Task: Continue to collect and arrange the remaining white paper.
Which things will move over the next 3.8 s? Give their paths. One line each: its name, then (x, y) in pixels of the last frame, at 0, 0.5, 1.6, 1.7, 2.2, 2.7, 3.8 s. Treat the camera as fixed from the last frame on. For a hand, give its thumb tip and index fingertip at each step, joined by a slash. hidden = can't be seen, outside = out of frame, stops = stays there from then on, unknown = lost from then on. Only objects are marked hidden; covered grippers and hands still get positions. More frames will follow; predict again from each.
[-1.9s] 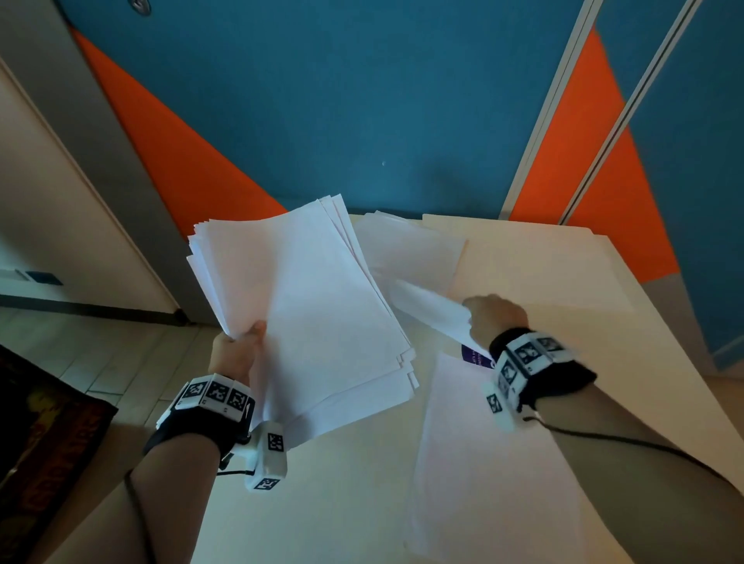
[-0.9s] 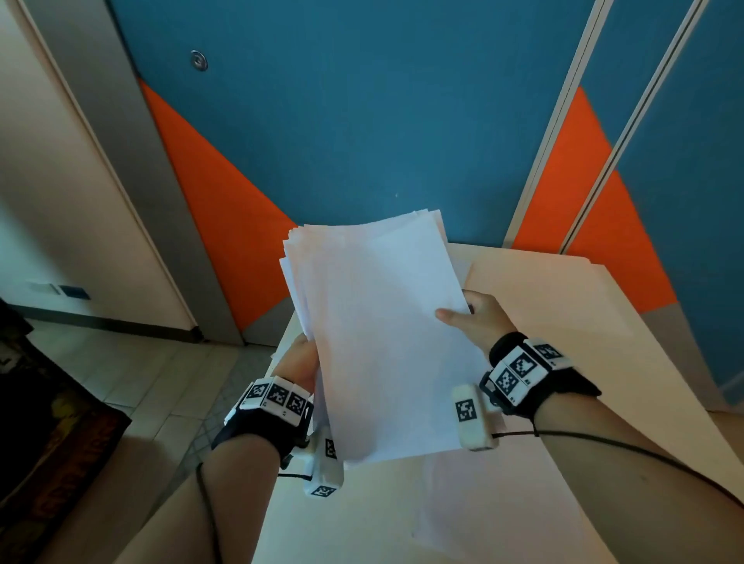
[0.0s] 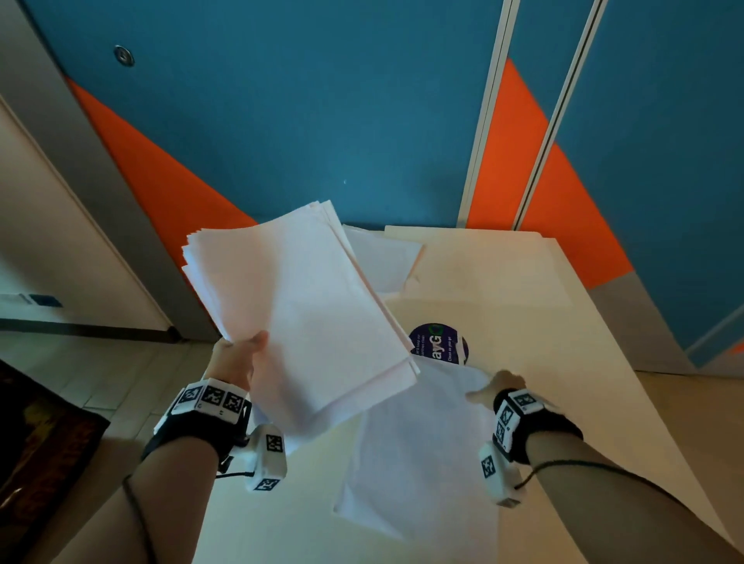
stack of white paper: (300, 316) (283, 328) (254, 309) (249, 309) (248, 315) (223, 296) (220, 279)
white paper sheet: (424, 454) (411, 455) (256, 303) (256, 310) (262, 317) hidden hidden
white paper sheet: (384, 258) (384, 258) (384, 258) (384, 258) (384, 258) (348, 252) (358, 283)
left hand: (264, 331)/(261, 342) (252, 345)/(246, 356) (208, 321)/(205, 333) (204, 316)/(205, 334) (215, 304)/(220, 309) (182, 304)/(183, 309) (191, 292)/(191, 293)
right hand: (461, 397)/(497, 382) (459, 408)/(472, 399) (290, 249)/(295, 243) (282, 254)/(288, 248) (274, 259)/(283, 253) (330, 276)/(339, 266) (343, 329)/(340, 299)

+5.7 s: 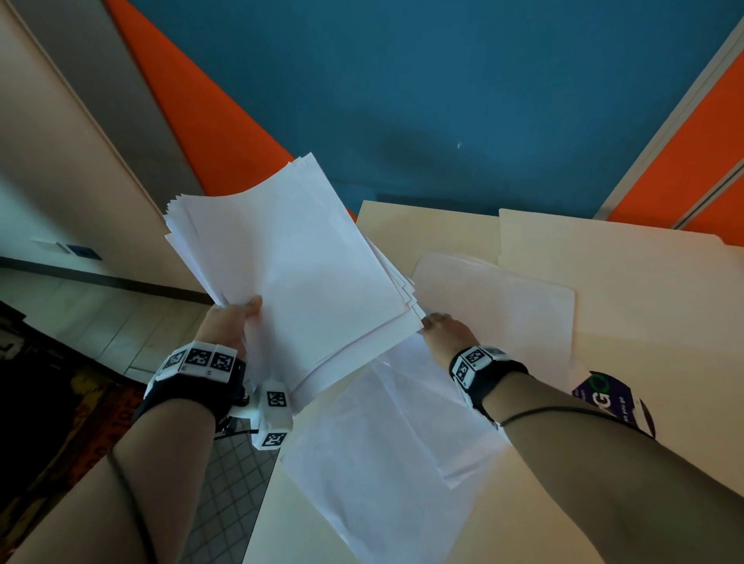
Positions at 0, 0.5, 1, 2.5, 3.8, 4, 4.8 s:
stack of white paper: (296, 279) (309, 288) (343, 315) (297, 307) (331, 307) (342, 308) (348, 327)
white paper sheet: (498, 316) (473, 207) (379, 317) hidden hidden hidden hidden
few white paper sheets: (439, 407) (439, 407) (439, 407) (472, 356) (490, 396) (502, 412) (543, 423)
left hand: (260, 299)/(257, 300) (269, 305)/(260, 311) (294, 317)/(305, 315) (257, 333)/(253, 325) (294, 329)/(289, 324) (305, 327)/(298, 323) (306, 347)/(294, 340)
right hand: (440, 333)/(426, 319) (472, 183)/(470, 176) (433, 210)/(436, 206) (458, 403)/(428, 342) (521, 400)/(531, 403) (540, 437)/(576, 439) (587, 428)/(591, 377)

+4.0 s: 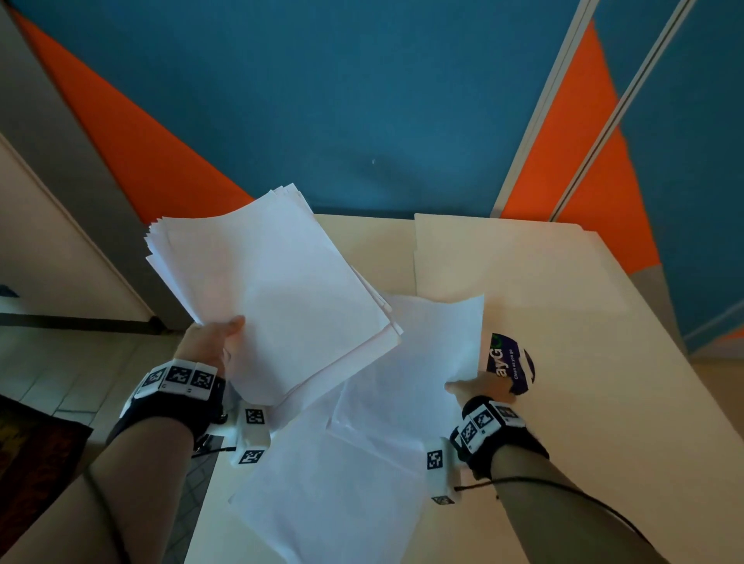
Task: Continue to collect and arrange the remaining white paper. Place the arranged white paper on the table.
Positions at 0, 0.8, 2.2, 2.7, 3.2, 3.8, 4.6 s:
stack of white paper: (277, 300) (282, 314) (342, 365) (315, 364) (240, 338) (254, 328) (287, 325)
few white paper sheets: (416, 370) (431, 354) (369, 350) (337, 359) hidden hidden hidden
white paper sheet: (331, 494) (331, 494) (331, 494) (331, 494) (331, 494) (365, 465) (580, 387)
left hand: (243, 317)/(237, 318) (244, 332)/(234, 331) (248, 317)/(316, 330) (261, 378)/(263, 363) (182, 376)/(176, 360) (206, 353)/(199, 341) (238, 346)/(231, 331)
right hand: (450, 388)/(479, 388) (474, 367)/(477, 330) (413, 316)/(414, 303) (359, 313)/(360, 294) (426, 393)/(442, 365) (435, 436)/(460, 398) (540, 245)/(544, 254)

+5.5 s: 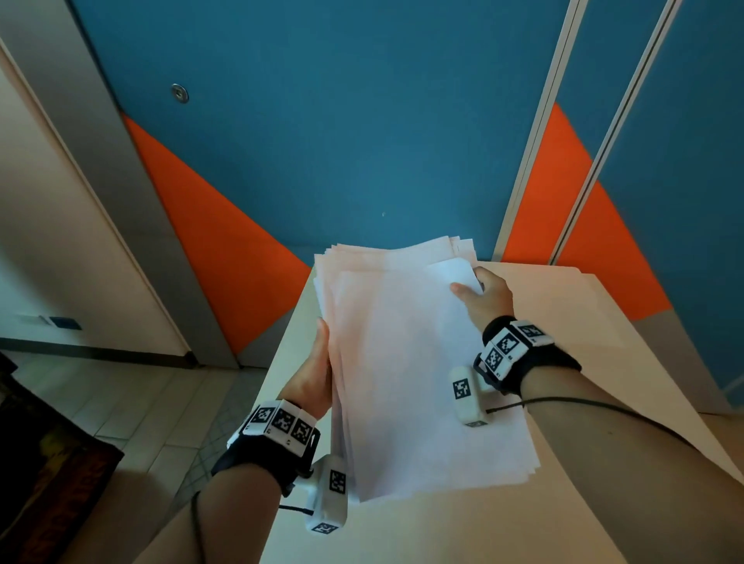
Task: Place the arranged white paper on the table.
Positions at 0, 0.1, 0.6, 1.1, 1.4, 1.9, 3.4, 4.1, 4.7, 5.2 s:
stack of white paper: (413, 366) (415, 366) (430, 311) (432, 348) (429, 378) (430, 322) (425, 353) (474, 342) (450, 357) (450, 350)
left hand: (332, 319)/(369, 330) (370, 345)/(373, 345) (400, 350)/(383, 319) (404, 367)/(387, 347) (390, 362)/(377, 359) (381, 348)/(379, 338) (364, 358)/(353, 358) (397, 367)/(393, 338) (422, 381)/(406, 359) (413, 361)/(395, 334)
right hand: (455, 285)/(455, 278) (458, 286)/(464, 272) (473, 328)/(498, 317) (461, 369)/(477, 358) (460, 387)/(467, 372) (506, 371)/(497, 339) (478, 373)/(487, 369) (512, 344)/(527, 326) (472, 375)/(483, 360) (495, 331)/(503, 315)

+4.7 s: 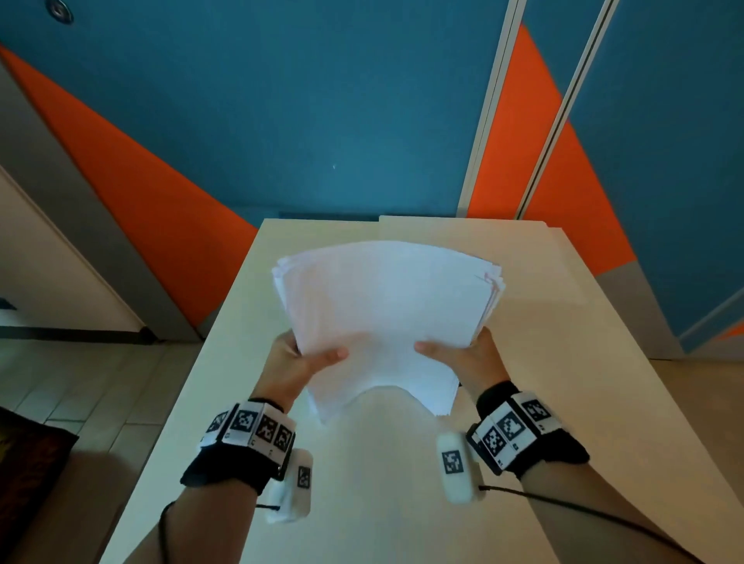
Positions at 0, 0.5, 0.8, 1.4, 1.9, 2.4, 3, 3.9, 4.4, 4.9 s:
stack of white paper: (386, 323) (386, 316) (384, 313) (388, 313) (394, 315) (391, 318) (395, 322) (382, 312) (374, 347) (378, 333)
left hand: (351, 353)/(339, 328) (345, 330)/(329, 300) (350, 316)/(327, 288) (353, 315)/(336, 289) (357, 315)/(341, 295) (370, 278)/(295, 182) (365, 281)/(365, 224) (312, 271)/(314, 257) (320, 344)/(310, 326) (313, 322)/(316, 319)
right hand: (410, 342)/(424, 325) (432, 292)/(445, 273) (467, 229)/(468, 242) (465, 236)/(487, 226) (463, 244)/(486, 220) (429, 310)/(437, 295) (433, 309)/(436, 305) (475, 319)/(479, 316) (437, 341)/(447, 326) (459, 278)/(484, 259)

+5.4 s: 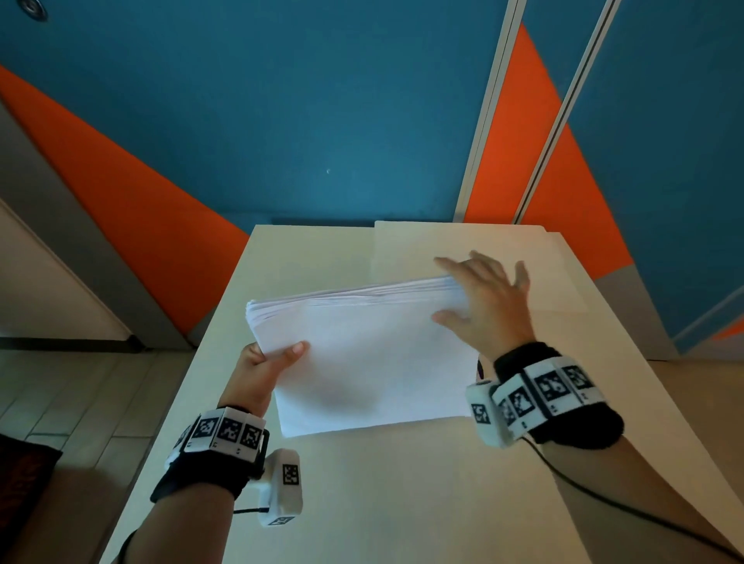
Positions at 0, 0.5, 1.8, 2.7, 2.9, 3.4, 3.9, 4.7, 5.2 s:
stack of white paper: (372, 358) (372, 314) (371, 341) (407, 334) (399, 364) (401, 328) (411, 325) (402, 322) (479, 305)
left hand: (308, 349)/(307, 342) (305, 323)/(308, 313) (271, 265)/(276, 299) (357, 303)/(361, 304) (351, 328)/(355, 326) (356, 334)/(360, 328) (322, 237)/(329, 268) (363, 329)/(358, 324) (435, 290)/(430, 298)
right hand: (433, 310)/(437, 252) (443, 317)/(458, 301) (459, 260)/(478, 303) (490, 285)/(530, 225) (496, 314)/(507, 272) (441, 327)/(448, 312) (489, 248)/(494, 280) (444, 331)/(464, 319) (523, 323)/(518, 314)

